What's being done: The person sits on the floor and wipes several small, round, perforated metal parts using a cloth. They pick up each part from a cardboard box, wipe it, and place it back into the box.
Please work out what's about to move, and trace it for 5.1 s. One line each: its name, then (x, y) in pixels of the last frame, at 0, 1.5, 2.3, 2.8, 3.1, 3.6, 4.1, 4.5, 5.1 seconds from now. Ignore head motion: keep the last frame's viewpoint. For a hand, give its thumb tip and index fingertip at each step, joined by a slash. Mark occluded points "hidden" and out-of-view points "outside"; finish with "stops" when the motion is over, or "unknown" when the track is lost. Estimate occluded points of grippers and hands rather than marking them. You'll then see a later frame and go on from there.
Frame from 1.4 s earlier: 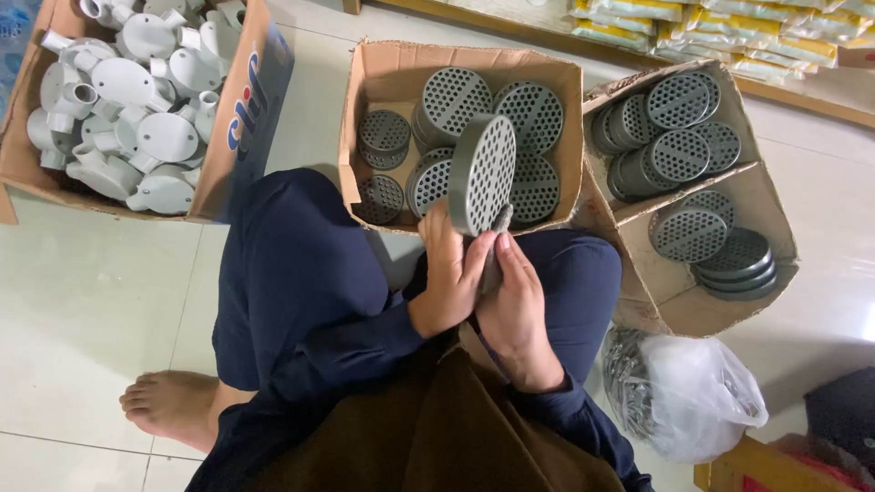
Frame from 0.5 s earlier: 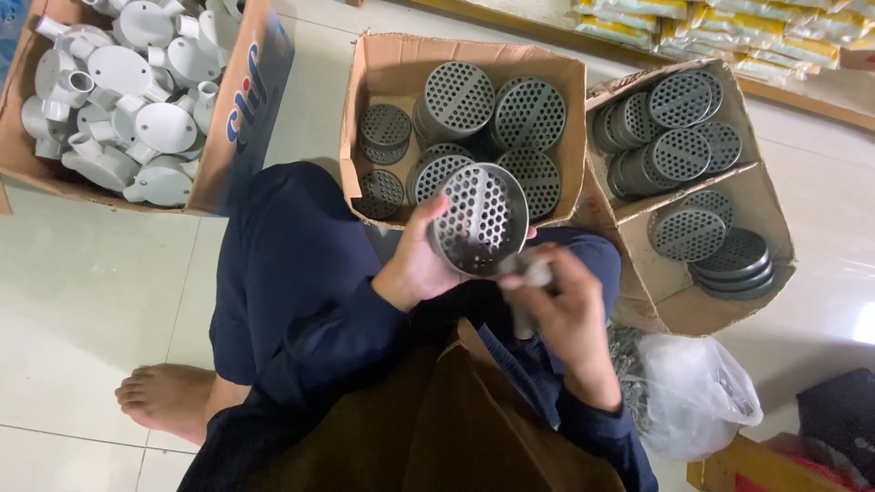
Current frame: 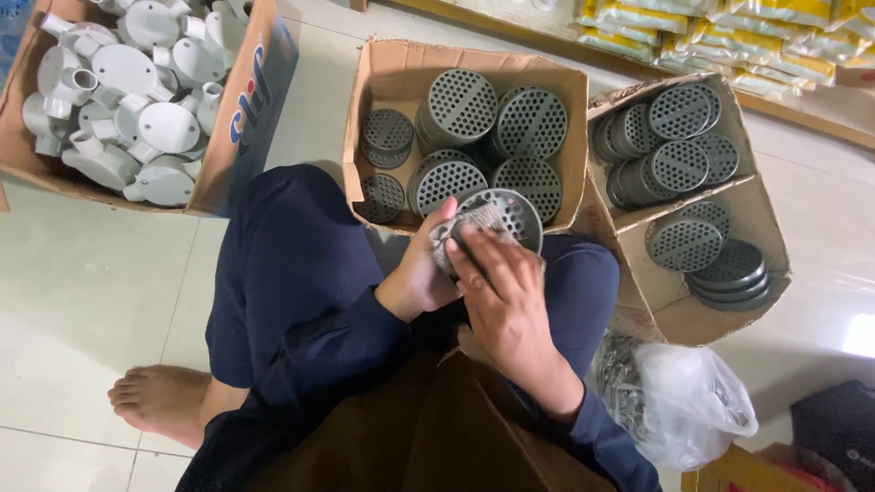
gray wiping cloth: (465, 232) (458, 249) (480, 268) (479, 224) (473, 240) (474, 250) (490, 230) (472, 291) (521, 220)
round gray perforated drain cover: (495, 232) (480, 227) (475, 234) (482, 231) (484, 239) (485, 238) (490, 248) (481, 232) (499, 242)
left hand: (454, 198)/(499, 226) (439, 200)/(491, 216) (457, 223)/(484, 178) (440, 202)/(491, 203) (442, 200)/(498, 211) (437, 212)/(492, 199) (456, 216)/(508, 221) (477, 245)/(492, 176) (505, 258)/(509, 197)
right hand: (459, 278)/(445, 245) (468, 285)/(455, 254) (495, 278)/(487, 274) (473, 272)/(460, 246) (484, 286)/(464, 266) (503, 291)/(481, 268) (510, 246)/(496, 226) (486, 296)/(468, 288) (512, 251)/(517, 225)

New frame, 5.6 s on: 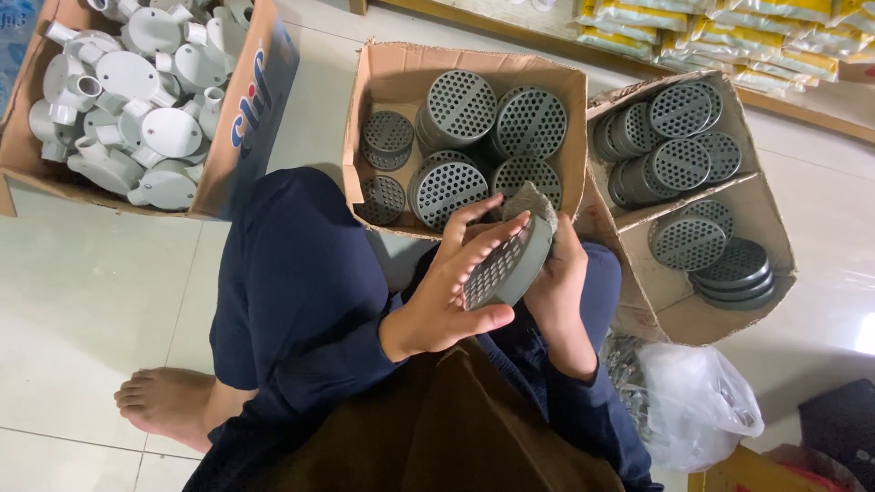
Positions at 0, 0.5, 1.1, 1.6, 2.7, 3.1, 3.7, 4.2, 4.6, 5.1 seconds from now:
gray wiping cloth: (530, 208) (534, 220) (484, 272) (494, 246) (593, 269) (674, 263) (703, 282) (540, 333) (499, 262) (532, 267)
round gray perforated drain cover: (509, 262) (490, 244) (480, 246) (471, 248) (533, 179) stops
round gray perforated drain cover: (689, 242) (689, 242) (689, 242) (689, 242) (689, 242) (689, 242) (693, 251) (522, 255) (509, 249) (482, 258)
left hand: (518, 319)/(523, 226) (497, 244)/(487, 226) (465, 262)/(459, 234) (483, 242)/(474, 228) (521, 184)/(503, 146) (530, 208)/(510, 172) (403, 137)/(395, 122) (499, 220)/(532, 228) (474, 204)/(518, 225) (508, 215)/(526, 211)
right hand: (524, 236)/(529, 232) (527, 235)/(542, 232) (487, 258)/(485, 264) (482, 260)/(500, 258) (616, 261)/(592, 250) (688, 241)/(694, 245) (693, 268)/(712, 261) (516, 346)/(513, 308) (474, 289)/(502, 252) (567, 242)/(525, 239)

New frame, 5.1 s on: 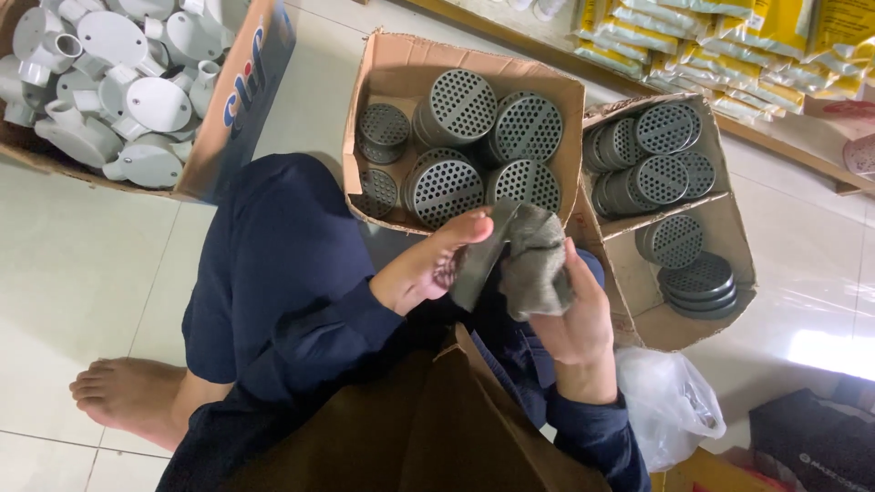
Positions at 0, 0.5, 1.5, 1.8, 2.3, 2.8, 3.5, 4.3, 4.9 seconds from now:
gray wiping cloth: (535, 264) (579, 245) (554, 215) (527, 216) (478, 218) (600, 227) (583, 225) (558, 223) (569, 241)
round gray perforated drain cover: (483, 254) (506, 226) (512, 244) (511, 217) (523, 236) (501, 242) (509, 234) (512, 264) (545, 263)
left hand: (518, 211)/(526, 210) (495, 197)/(495, 204) (494, 216)/(516, 220) (460, 182)/(494, 187) (468, 221)/(489, 223) (474, 209)/(494, 218) (472, 208)/(481, 223) (501, 237)/(514, 232) (527, 287)/(533, 273)
right hand: (569, 242)/(530, 236) (553, 239)/(596, 213) (559, 218)/(578, 173) (465, 285)/(458, 256) (455, 280)/(456, 240) (636, 212)/(610, 180) (464, 291)/(474, 241) (574, 243)/(564, 201) (615, 218)/(554, 219)

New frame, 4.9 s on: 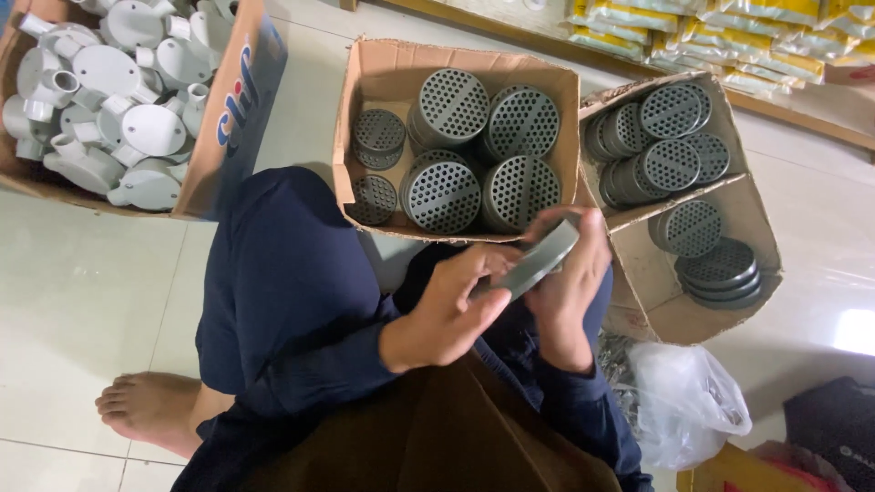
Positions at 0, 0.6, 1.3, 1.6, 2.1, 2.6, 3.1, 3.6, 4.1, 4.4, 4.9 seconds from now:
gray wiping cloth: (561, 239) (516, 267) (552, 277) (551, 272) (488, 227) (481, 225) (468, 272) (488, 238) (494, 224) (514, 233) (545, 247)
round gray perforated drain cover: (533, 264) (502, 238) (464, 244) (469, 255) (477, 265) (474, 257) (477, 245) (472, 254) (474, 260) (471, 248) (474, 256)
left hand: (509, 292)/(516, 277) (475, 283)/(465, 273) (447, 207)/(495, 225) (459, 217)/(504, 241) (458, 220)/(496, 240) (453, 203)/(500, 210) (451, 215)/(489, 216) (446, 202)/(496, 206) (458, 216)/(501, 224) (481, 260)/(493, 193) (479, 256)/(496, 191)
right hand: (606, 213)/(545, 217) (554, 244)/(525, 241) (562, 269)/(550, 243) (580, 247)/(555, 249) (485, 269)/(474, 229) (499, 259)/(482, 225) (476, 280)/(465, 269) (508, 268)/(487, 247) (504, 249)/(490, 226) (489, 296)/(474, 286) (565, 265)/(560, 212)

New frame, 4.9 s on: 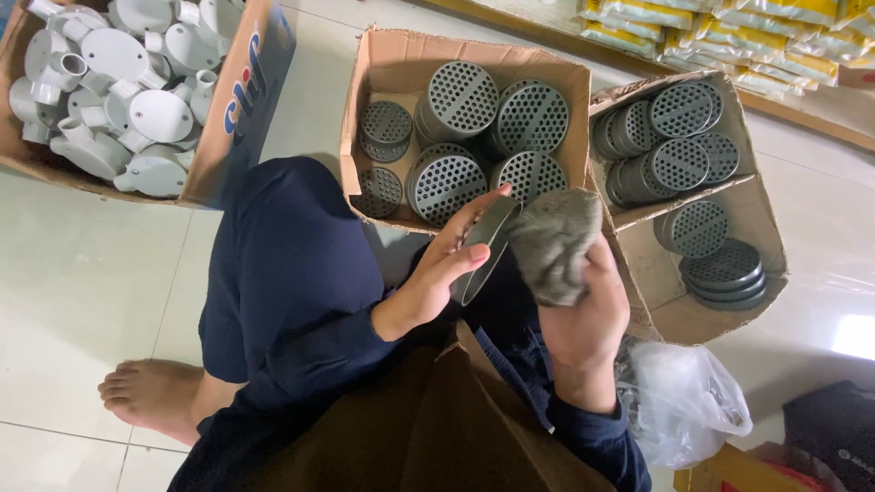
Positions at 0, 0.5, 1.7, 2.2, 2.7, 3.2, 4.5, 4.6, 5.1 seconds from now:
gray wiping cloth: (555, 243) (553, 230) hidden (528, 271) (555, 263) (530, 238) (493, 276) (502, 264) (484, 276)
round gray perforated drain cover: (485, 250) (513, 268) (505, 302) (531, 91) (544, 108) (538, 114) stops
left hand: (490, 251)/(507, 186) (525, 324)/(527, 224) (518, 315)/(524, 241) (527, 80)/(508, 75) (545, 97)/(522, 64) (511, 247)/(495, 244) (484, 270)/(499, 264) (482, 264)/(492, 257) (474, 250)/(472, 255)
right hand: (574, 262)/(571, 208) (542, 235)/(552, 220) (481, 251)/(476, 239) (541, 234)/(532, 208) (578, 243)/(568, 201) (540, 257)/(555, 221) (531, 289)/(540, 287) (528, 294)/(534, 292) (527, 265)/(527, 226)

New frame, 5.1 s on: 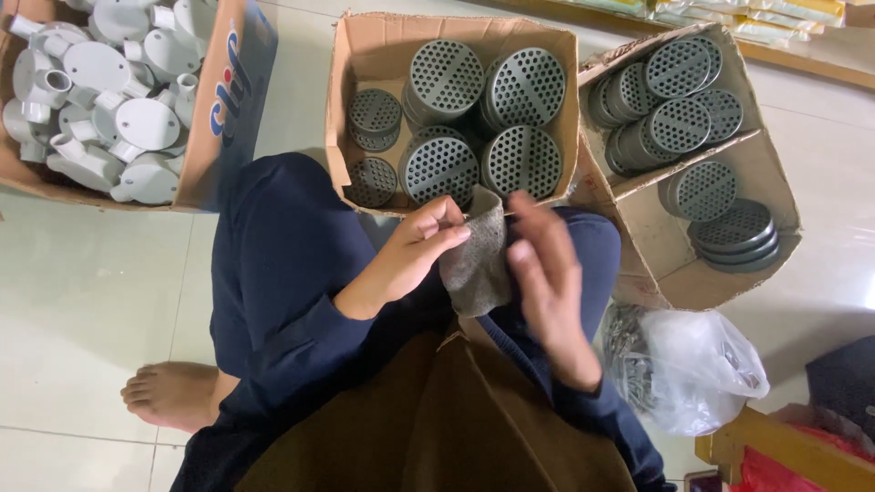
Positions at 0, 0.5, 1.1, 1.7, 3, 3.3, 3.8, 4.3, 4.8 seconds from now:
gray wiping cloth: (477, 256) (619, 242) (713, 196) (715, 240) (457, 236) (483, 218) (538, 209) (524, 220) (536, 203)
round gray perforated drain cover: (706, 190) (706, 190) (704, 188) (679, 205) (488, 211) (483, 229) (489, 239) (491, 234) (505, 242)
left hand: (465, 229)/(464, 235) (495, 191)/(493, 176) (457, 161)/(460, 156) (511, 211)/(510, 201) (456, 181)/(490, 188) (466, 196)/(497, 188) (452, 197)/(484, 207) (471, 228)/(513, 239) (483, 268)/(480, 290)
right hand: (517, 240)/(515, 200) (639, 214)/(633, 216) (704, 188)/(742, 185) (699, 234)/(724, 222) (450, 267)/(467, 204) (482, 231)/(508, 167) (545, 232)/(533, 197) (561, 222)/(541, 166) (577, 230)/(531, 180)

